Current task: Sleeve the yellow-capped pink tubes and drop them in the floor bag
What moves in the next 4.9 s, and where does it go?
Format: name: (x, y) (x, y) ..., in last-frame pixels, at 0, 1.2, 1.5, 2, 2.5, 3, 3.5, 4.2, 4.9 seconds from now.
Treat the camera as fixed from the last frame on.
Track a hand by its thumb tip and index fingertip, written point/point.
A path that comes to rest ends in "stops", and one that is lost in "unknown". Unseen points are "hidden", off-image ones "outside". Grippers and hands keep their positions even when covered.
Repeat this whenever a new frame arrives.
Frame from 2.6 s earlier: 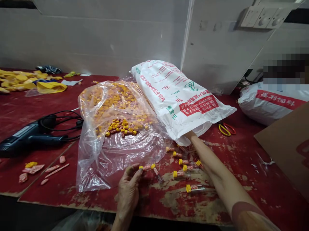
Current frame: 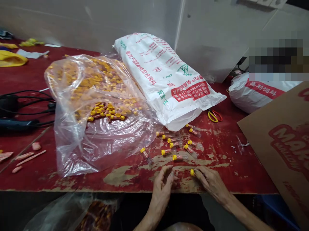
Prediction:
yellow-capped pink tube: (179, 158) (188, 167) (178, 173) (162, 187) (162, 180) (153, 186) (151, 186) (157, 172) (104, 225)
yellow-capped pink tube: (196, 173) (159, 182) (162, 182) (161, 187) (160, 182) (149, 186) (149, 184) (153, 177) (120, 210)
yellow-capped pink tube: (189, 150) (189, 150) (189, 150) (188, 157) (190, 166) (164, 181) (163, 182) (166, 175) (126, 200)
yellow-capped pink tube: (167, 152) (167, 152) (167, 152) (167, 152) (167, 152) (167, 152) (181, 162) (188, 161) (130, 197)
left hand: (175, 171)/(175, 165) (169, 176)/(166, 171) (168, 177)/(168, 169) (168, 182)/(169, 173) (171, 180)/(170, 174) (157, 180)/(156, 165) (156, 179)/(157, 166) (160, 172)/(162, 161) (134, 202)/(131, 190)
right hand: (195, 173)/(193, 175) (190, 165)/(190, 168) (183, 171)/(179, 172) (188, 158)/(188, 157) (190, 166)/(194, 171) (170, 172)/(167, 168) (179, 163)/(182, 164) (191, 161)/(190, 164) (138, 204)/(131, 192)

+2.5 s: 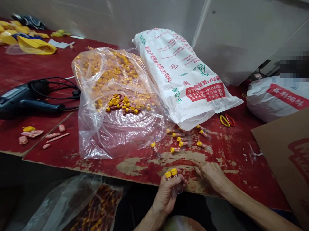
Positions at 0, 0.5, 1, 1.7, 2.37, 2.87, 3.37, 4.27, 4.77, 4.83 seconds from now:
yellow-capped pink tube: (175, 176) (165, 178) (164, 177) (169, 170) (133, 195) outside hidden hidden hidden hidden
yellow-capped pink tube: (169, 178) (158, 180) (158, 178) (162, 172) (133, 197) outside hidden hidden hidden hidden
yellow-capped pink tube: (198, 168) (173, 177) (172, 178) (175, 173) (139, 188) outside hidden hidden hidden hidden
yellow-capped pink tube: (176, 150) (176, 150) (190, 162) (196, 163) (145, 184) outside hidden hidden hidden hidden
yellow-capped pink tube: (155, 149) (155, 149) (155, 149) (155, 149) (155, 149) (155, 149) (155, 151) (191, 165) (171, 176) (168, 180)
left hand: (181, 178)/(179, 171) (167, 175)/(166, 161) (166, 174)/(166, 162) (170, 168)/(172, 158) (147, 192)/(144, 180) (82, 219)/(89, 213) unknown
right hand: (198, 167)/(202, 173) (179, 170)/(176, 166) (189, 162)/(190, 164) (199, 163)/(198, 166) (149, 194)/(143, 182) (141, 199)/(134, 194) (153, 153)/(155, 148) (197, 168)/(194, 169) (181, 172)/(176, 168) (181, 168)/(176, 162)

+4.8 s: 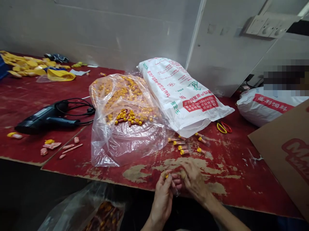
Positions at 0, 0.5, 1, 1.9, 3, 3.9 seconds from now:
yellow-capped pink tube: (170, 182) (166, 183) (168, 179) (164, 185) (161, 184) (164, 182)
yellow-capped pink tube: (186, 151) (193, 163) (190, 162) (170, 182) stops
yellow-capped pink tube: (183, 148) (183, 148) (183, 148) (187, 158) (172, 176) (174, 177)
yellow-capped pink tube: (202, 152) (202, 152) (202, 152) (202, 152) (202, 152) (199, 163)
right hand: (183, 170)/(178, 165) (192, 163)/(193, 165) (194, 162)/(192, 163) (185, 159)/(187, 160) (186, 168)/(182, 165) (199, 164)/(200, 169)

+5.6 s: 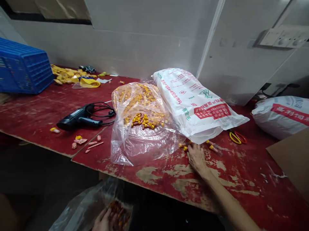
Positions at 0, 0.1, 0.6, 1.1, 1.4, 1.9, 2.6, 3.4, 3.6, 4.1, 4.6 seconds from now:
yellow-capped pink tube: (188, 149) (189, 150) (206, 172) (197, 175) (175, 180) (176, 180) (177, 183) (175, 183) (176, 182) (177, 185) (176, 186)
yellow-capped pink tube: (183, 145) (183, 145) (183, 145) (183, 145) (184, 146) (202, 165) (188, 173) (180, 182) (180, 181) (181, 180) (181, 185)
yellow-capped pink tube: (193, 143) (193, 143) (193, 143) (193, 143) (193, 143) (193, 143) (193, 143) (201, 164) (203, 163) (200, 168) (184, 179)
left hand: (114, 200)/(110, 201) (119, 195)/(114, 195) (178, 182)/(177, 181) (190, 175)/(189, 176) (179, 172)/(177, 171) (180, 173)/(178, 172) (182, 175)/(181, 171) (180, 176)/(180, 172) (181, 176)/(179, 172) (179, 174)/(182, 169) (181, 178)/(180, 167)
right hand: (190, 151)/(189, 148) (190, 152)/(190, 151) (212, 174)/(212, 180) (199, 174)/(197, 178) (188, 155)/(184, 150) (201, 167)/(203, 171) (189, 173)/(188, 175) (200, 161)/(203, 165) (206, 166)/(208, 170) (200, 166)/(200, 171) (202, 145)/(202, 143)

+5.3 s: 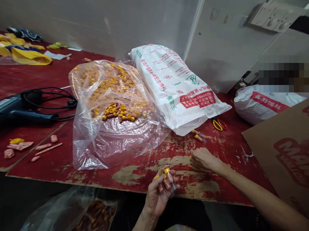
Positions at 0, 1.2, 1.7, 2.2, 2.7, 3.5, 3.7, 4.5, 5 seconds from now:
yellow-capped pink tube: (160, 183) (95, 228) hidden hidden hidden hidden hidden hidden hidden
yellow-capped pink tube: (166, 182) (101, 222) hidden hidden hidden hidden hidden hidden hidden
yellow-capped pink tube: (169, 176) (103, 222) hidden hidden hidden hidden hidden hidden hidden
yellow-capped pink tube: (193, 158) (110, 221) hidden hidden hidden hidden hidden hidden hidden
yellow-capped pink tube: (199, 139) (199, 139) (199, 139) (194, 156) (186, 160) (176, 182) (176, 180) (176, 189) (170, 187)
yellow-capped pink tube: (196, 132) (196, 132) (196, 132) (196, 132) (196, 132) (193, 136) (195, 154) (182, 171) (173, 173)
left hand: (165, 175)/(167, 164) (105, 218)/(105, 206) unknown
right hand: (193, 159)/(195, 161) (154, 188)/(147, 184) (199, 147)/(197, 143) (193, 155)/(195, 158) (188, 159)/(188, 162) (195, 138)/(194, 137) (195, 150)/(198, 155) (187, 166)/(185, 173) (210, 158)/(207, 153)

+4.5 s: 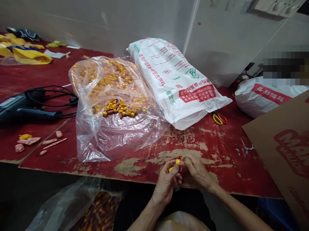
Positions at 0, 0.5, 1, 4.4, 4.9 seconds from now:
yellow-capped pink tube: (174, 178) (168, 177) (92, 213) hidden hidden
yellow-capped pink tube: (181, 162) (171, 164) (99, 198) hidden hidden
left hand: (179, 166)/(176, 163) (170, 166)/(167, 161) (94, 196)/(97, 193) (139, 136)/(142, 131) (135, 136)/(139, 134)
right hand: (185, 157)/(184, 165) (208, 150)/(206, 146) (195, 155)/(195, 151) unknown

